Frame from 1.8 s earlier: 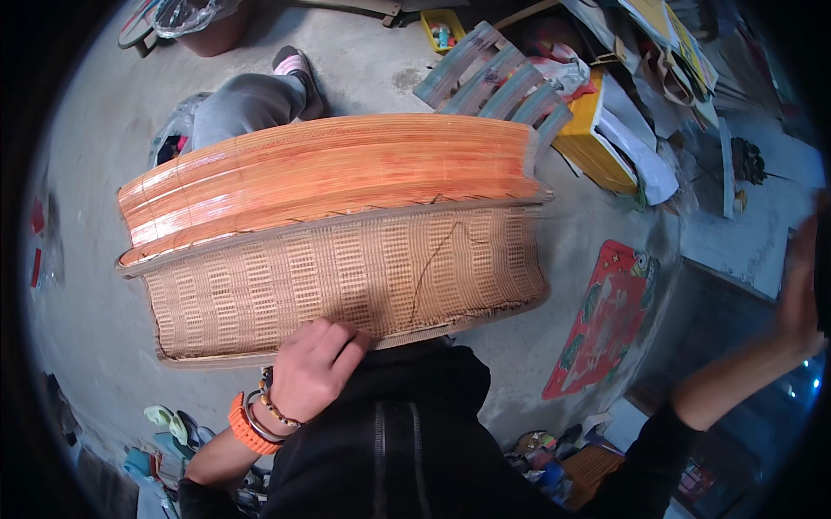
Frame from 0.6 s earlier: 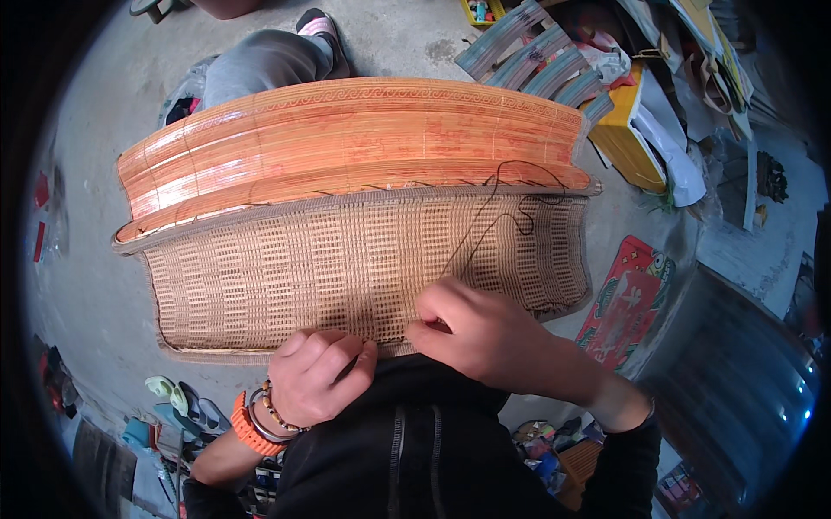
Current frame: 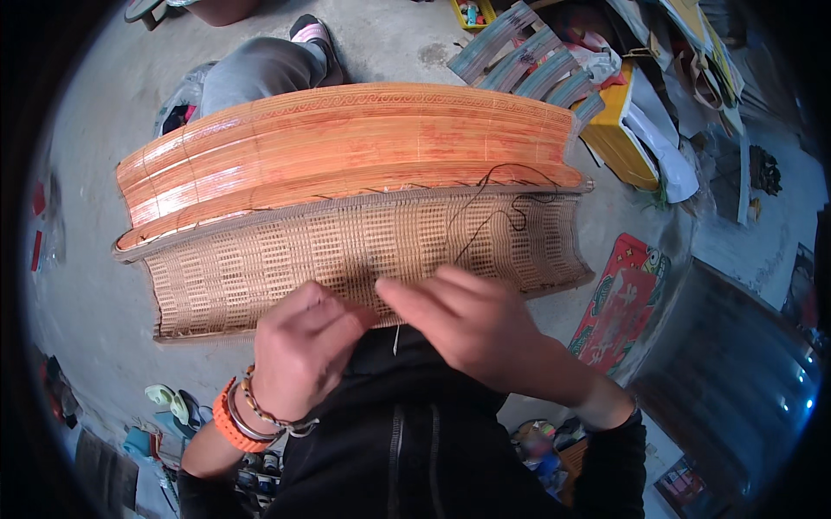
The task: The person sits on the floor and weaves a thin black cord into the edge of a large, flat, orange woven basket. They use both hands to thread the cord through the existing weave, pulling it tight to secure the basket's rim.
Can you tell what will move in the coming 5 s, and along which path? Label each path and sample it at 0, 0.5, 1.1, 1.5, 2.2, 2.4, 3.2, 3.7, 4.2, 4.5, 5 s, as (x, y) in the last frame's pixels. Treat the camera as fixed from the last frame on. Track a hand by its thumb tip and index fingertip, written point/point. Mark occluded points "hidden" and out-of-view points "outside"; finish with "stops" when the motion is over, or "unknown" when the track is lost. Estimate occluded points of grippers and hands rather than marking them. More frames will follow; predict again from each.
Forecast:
orange woven bamboo mat: (353, 208) (360, 192) (363, 208) (359, 211) (355, 195) (359, 189) (345, 190) (343, 191) (337, 201) (345, 201) (344, 197)
thin black cord: (504, 189) (502, 189) (550, 378) (550, 392) (551, 347) (528, 340) (403, 274) (403, 277) (422, 248) (434, 231) (455, 201)
metal sewing needle: (396, 340) hidden hidden hidden hidden hidden (362, 301) (364, 294) (365, 303) (367, 308) hidden
left hand: (351, 335)/(366, 317) (353, 285)/(355, 263) (350, 353)/(368, 341) (349, 369)/(368, 358) (342, 305)/(332, 292) (338, 285)/(326, 275) (328, 279)/(326, 267) (328, 291)/(330, 269) (322, 337)/(337, 314) (328, 333)/(340, 316) (331, 311)/(330, 292)
right hand: (421, 319)/(404, 293) (408, 307)/(405, 296) (637, 391)/(639, 392) (660, 400)/(658, 402) (688, 381)/(685, 383) (674, 346)/(670, 343) (367, 316)/(359, 325) (371, 308)/(354, 310) (444, 368)/(428, 347) (376, 292)/(380, 282) (538, 102)/(525, 106)

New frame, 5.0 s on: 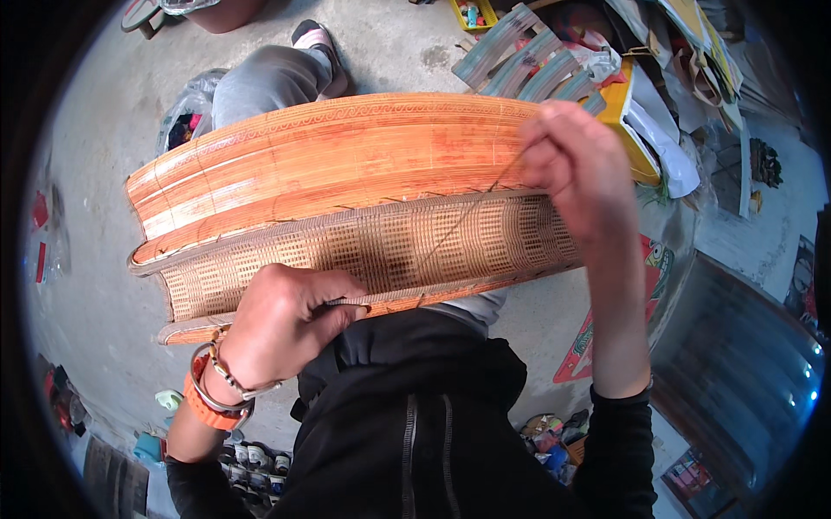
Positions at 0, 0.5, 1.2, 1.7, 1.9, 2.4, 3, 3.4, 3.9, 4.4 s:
orange woven bamboo mat: (364, 208) (361, 209) (352, 220) (344, 222) (346, 222) (336, 225) (334, 225) (334, 225) (334, 224) (333, 218)
thin black cord: (470, 210) (590, 225) (601, 253) (455, 234) (468, 213) (465, 217) (462, 218) stops
metal sewing needle: hidden hidden hidden hidden hidden (363, 346) (363, 344) (365, 344) (344, 343) (342, 331)
left hand: (354, 316)/(352, 299) (357, 319)/(359, 304) (318, 362)/(326, 343) (317, 361)/(326, 346) (316, 362)/(325, 347) (321, 363)/(327, 347) (322, 365)/(329, 345) (322, 366)/(329, 346) (320, 363)/(329, 340) (328, 343)/(326, 327)
right hand: (548, 114)/(536, 119) (754, 167)/(754, 169) (762, 181)/(760, 184) (713, 182)/(703, 165) (442, 315)/(434, 306) (391, 345)/(378, 337) (396, 347)/(376, 341) (398, 347)/(379, 341) (377, 353)/(387, 344) (365, 325)/(357, 315)

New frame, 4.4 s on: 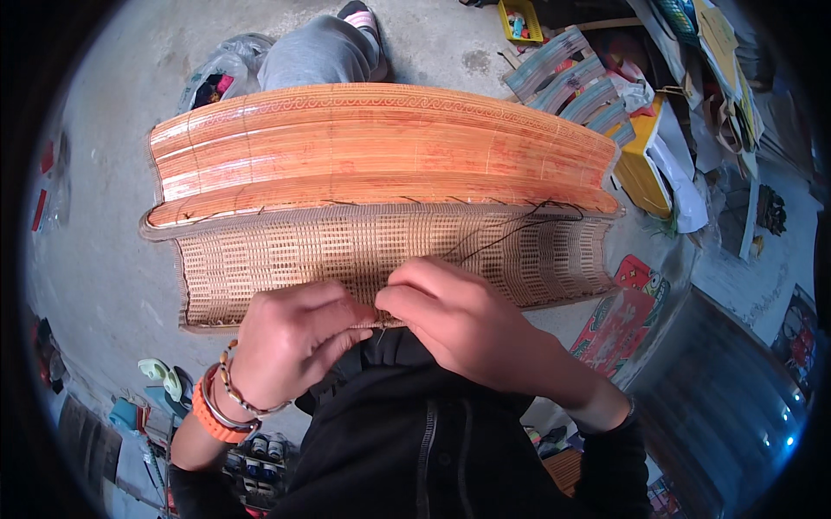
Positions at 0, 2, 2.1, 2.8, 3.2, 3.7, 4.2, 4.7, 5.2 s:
orange woven bamboo mat: (384, 208) (388, 197) (389, 198) (400, 199) (400, 199) (401, 199) (393, 201) stops
thin black cord: (517, 224) hidden hidden (459, 278) (452, 278) (446, 287) (491, 293) (398, 329) (570, 253)
metal sewing needle: (383, 327) hidden hidden (448, 332) (417, 317) (417, 305) (415, 310) (413, 316) hidden
left hand: (362, 337)/(363, 320) (360, 312)/(360, 292) (356, 307)/(357, 289) (354, 293)/(352, 281) unknown

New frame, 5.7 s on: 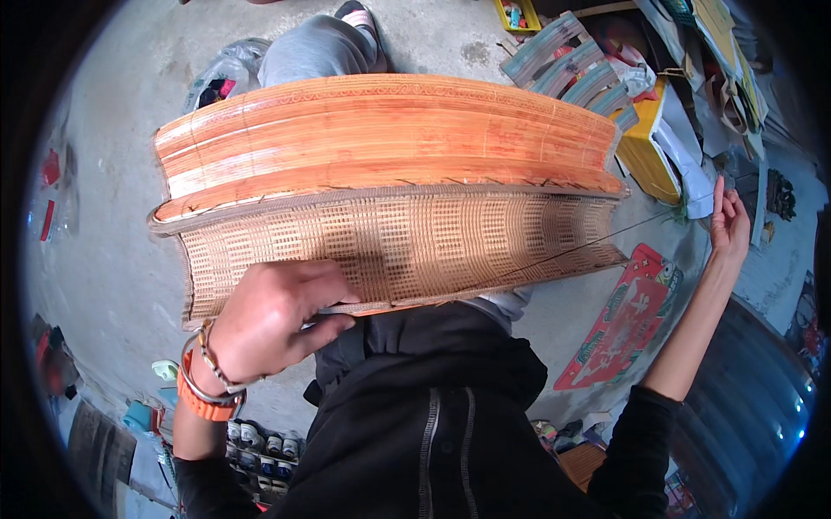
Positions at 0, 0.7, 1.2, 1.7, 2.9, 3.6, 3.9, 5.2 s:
orange woven bamboo mat: (390, 191) (385, 200) (375, 202) (371, 202) (366, 197) (367, 193) (373, 190) (375, 191)
thin black cord: (578, 248) (597, 255) (486, 220) (483, 221) (474, 220) (438, 248) (552, 363) (402, 275)
metal sewing needle: hidden hidden hidden hidden (357, 313) (351, 307) hidden (378, 316)
left hand: (338, 323)/(340, 307) (311, 334)/(318, 336) (313, 336)/(319, 338) (314, 333)/(320, 333) (330, 335)/(329, 319) (331, 310)/(330, 300) (333, 301)/(332, 291) (331, 306)/(330, 290)
right hand: (731, 192)/(731, 192) (748, 211)/(744, 206) (410, 330)/(395, 322) (402, 338)/(404, 324) (370, 299)/(362, 298) (404, 332)/(408, 315) (785, 403)/(782, 398) (383, 326)/(379, 336)

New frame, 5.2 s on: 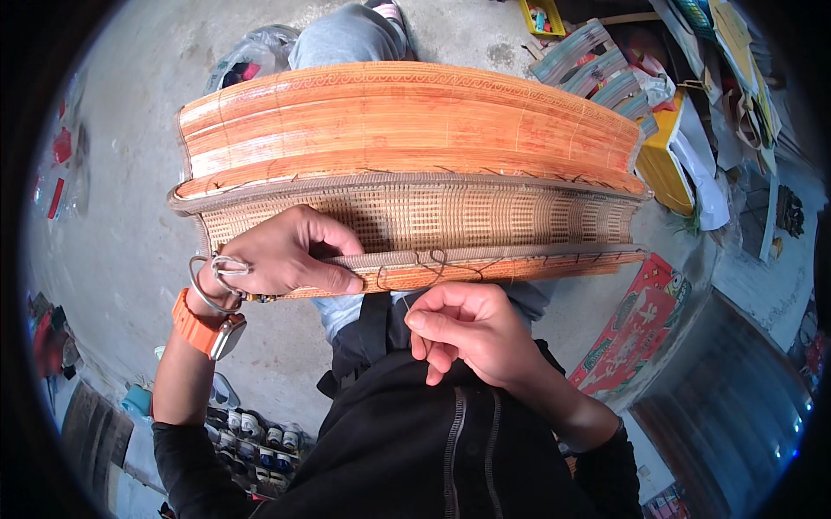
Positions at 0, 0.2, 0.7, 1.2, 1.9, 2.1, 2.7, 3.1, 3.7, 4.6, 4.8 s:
orange woven bamboo mat: (410, 179) (410, 179) (408, 180) (403, 182) (400, 182) (401, 183) (401, 185) (398, 191) (392, 192) (385, 190) (384, 190)
thin black cord: (435, 265) (435, 265) (435, 267) (397, 316) (473, 251) (552, 256) (567, 253) (468, 233) (476, 207) (482, 212) (484, 212)
metal sewing needle: (408, 306) (406, 305) (403, 299) (397, 279) hidden hidden hidden hidden (382, 311) (368, 294) hidden
left hand: (359, 293)/(356, 277) (359, 292)/(357, 276) (356, 297)/(354, 279) (345, 311)/(349, 302) (345, 321)/(342, 307) (349, 323)/(341, 302) (314, 319)/(316, 305) (308, 339)/(320, 322) (309, 345)/(322, 327) (329, 333)/(329, 312) (333, 332)/(331, 313)
right hand: (413, 316)/(407, 327) (410, 314)/(405, 326) (410, 306)/(401, 316) (445, 359)/(439, 335) (588, 133)/(582, 151) (715, 148)/(723, 169) (717, 175)/(718, 179) (552, 227)/(546, 213) (410, 308)/(380, 294) (389, 296)/(376, 303) (390, 294)/(377, 301)

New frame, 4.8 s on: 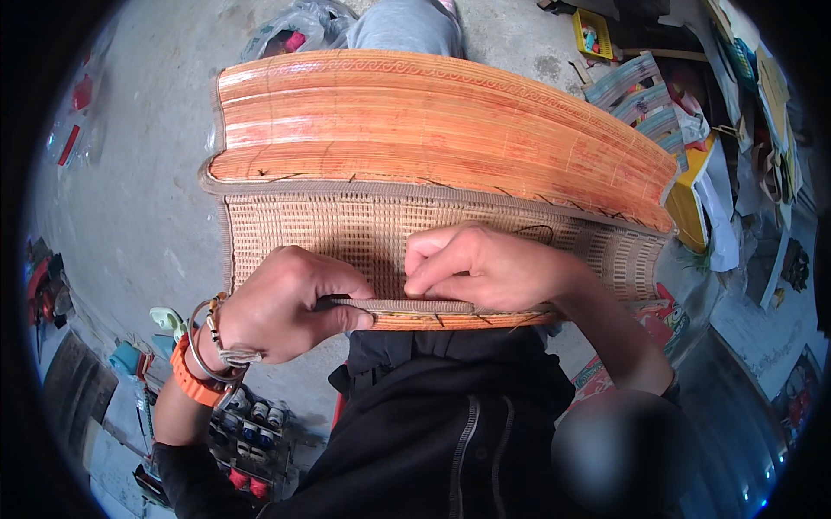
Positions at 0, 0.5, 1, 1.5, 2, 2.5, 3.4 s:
orange woven bamboo mat: (439, 192) (445, 194) (452, 190) (456, 183) (452, 181) (451, 182) (446, 186)
thin black cord: (535, 231) (548, 238) (556, 242) (540, 252) (628, 405) (624, 397) (489, 274)
left hand: (366, 330)/(365, 310) (376, 325)/(376, 308) (384, 314)/(380, 297) (387, 300)/(385, 283) (385, 293)/(379, 278) (377, 298)/(367, 284) (374, 300)/(373, 286)
right hand: (429, 299)/(415, 303) (440, 298)/(420, 297) (444, 276)/(429, 269) (418, 321)/(418, 308) unknown

